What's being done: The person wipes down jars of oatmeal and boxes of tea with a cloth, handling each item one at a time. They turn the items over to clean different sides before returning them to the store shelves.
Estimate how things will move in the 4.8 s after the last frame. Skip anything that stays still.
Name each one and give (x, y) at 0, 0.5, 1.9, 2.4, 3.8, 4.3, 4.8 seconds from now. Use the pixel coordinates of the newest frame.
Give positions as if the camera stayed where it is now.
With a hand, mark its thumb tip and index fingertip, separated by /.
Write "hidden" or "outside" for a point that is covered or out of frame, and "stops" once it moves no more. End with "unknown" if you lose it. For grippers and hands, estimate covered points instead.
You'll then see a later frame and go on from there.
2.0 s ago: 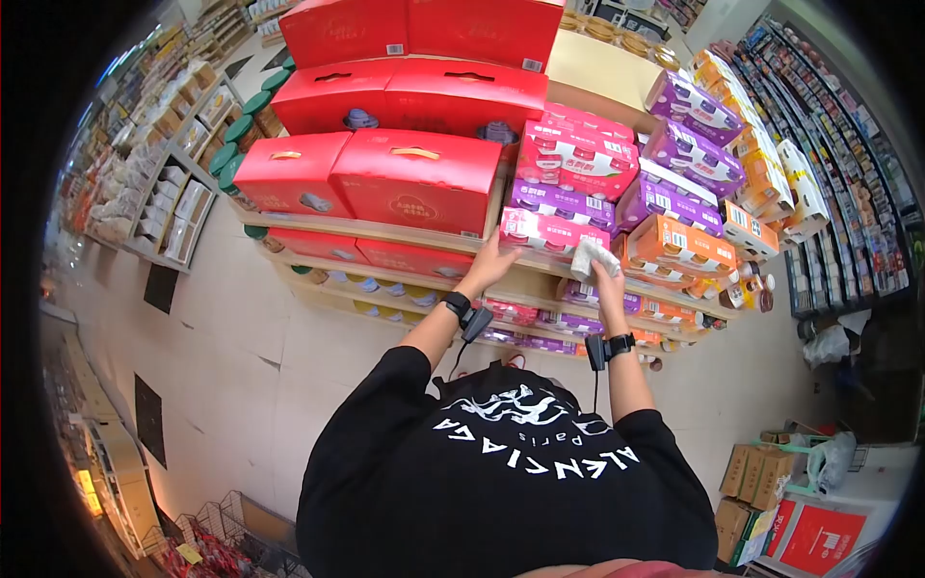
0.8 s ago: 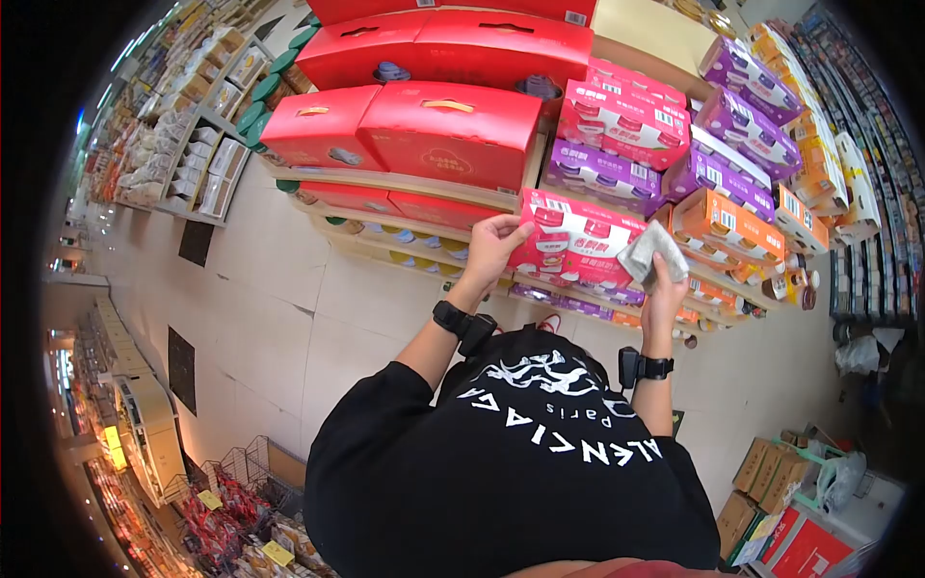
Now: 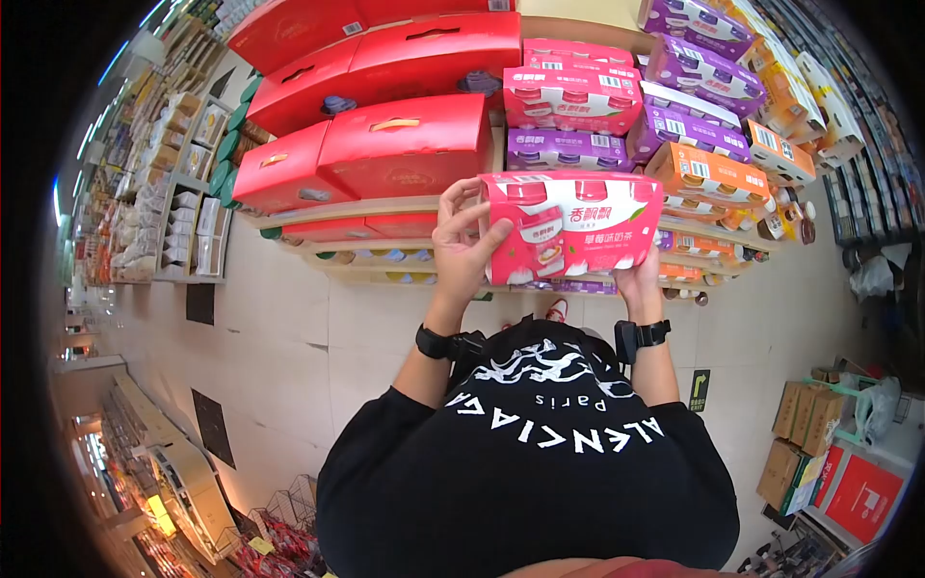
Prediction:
pink milk tea multipack box: (569, 225) (570, 228) (576, 217) (585, 203) (562, 184) (582, 201) (611, 224)
white cleaning cloth: hidden hidden (634, 202) (546, 243) (610, 216) (651, 209) (598, 249)
left hand: (511, 228)/(496, 199) (512, 215)/(472, 176) (550, 245)/(512, 183) (546, 230)/(514, 188) (547, 215)/(495, 173) (562, 247)/(513, 186) (581, 271)/(558, 207)
right hand: (642, 230)/(624, 218) (634, 235)/(623, 222) (633, 214)/(648, 181) (545, 269)/(535, 242) (598, 231)/(611, 200) (643, 215)/(661, 187) (604, 269)/(594, 232)

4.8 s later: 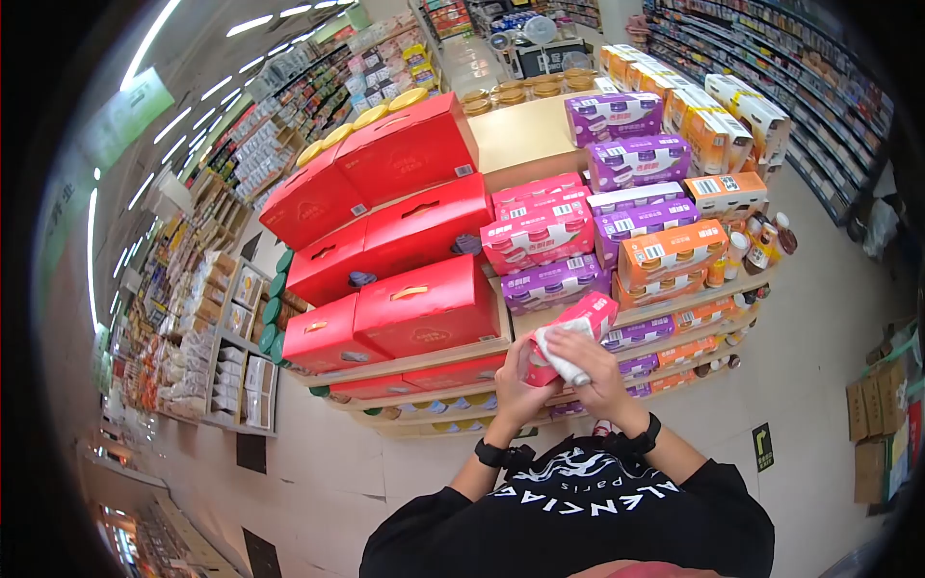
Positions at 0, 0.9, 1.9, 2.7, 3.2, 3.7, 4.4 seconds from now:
pink milk tea multipack box: (572, 331) (581, 352) (573, 349) (525, 343) (541, 342) (562, 322) (554, 312)
white cleaning cloth: (561, 353) (565, 369) (647, 346) (628, 320) (619, 306) (629, 335) (610, 301)
left hand: (566, 375)/(533, 331) (576, 393)/(551, 352) (512, 360)/(524, 343) (491, 358)/(518, 343) (500, 350)/(481, 333) (540, 334)/(502, 306) (536, 326)/(507, 305)
right hand: (571, 366)/(554, 341) (572, 383)/(557, 357) (638, 353)/(613, 334) (557, 353)/(545, 331) (610, 308)/(604, 303) (629, 299)/(614, 298) (597, 299)/(600, 287)

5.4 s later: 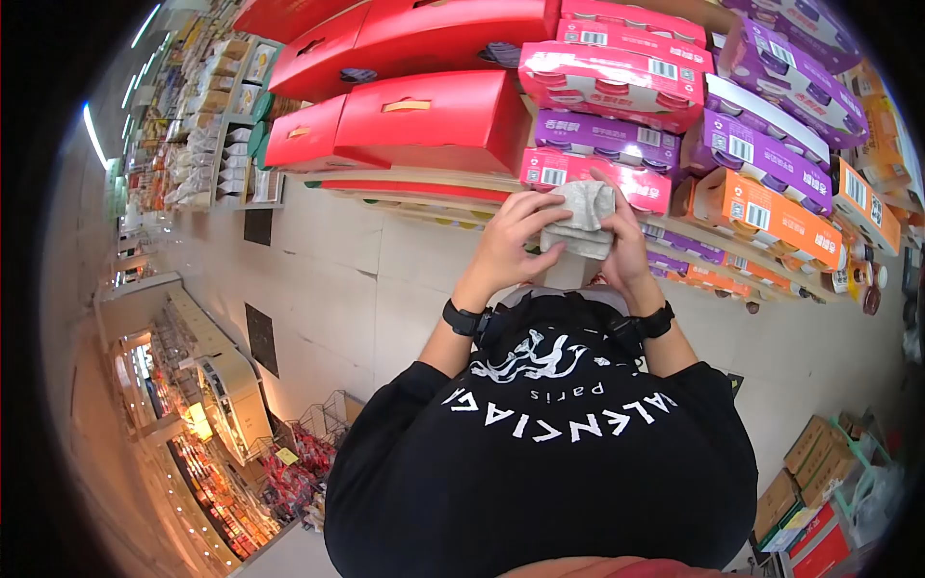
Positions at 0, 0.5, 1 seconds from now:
white cleaning cloth: (581, 218) (467, 243) (404, 269)
left hand: (560, 245)/(569, 213) (440, 249)/(440, 233) (394, 260)/(387, 247)
right hand: (601, 219)/(592, 169) (485, 238)/(488, 202) (427, 254)/(424, 248)

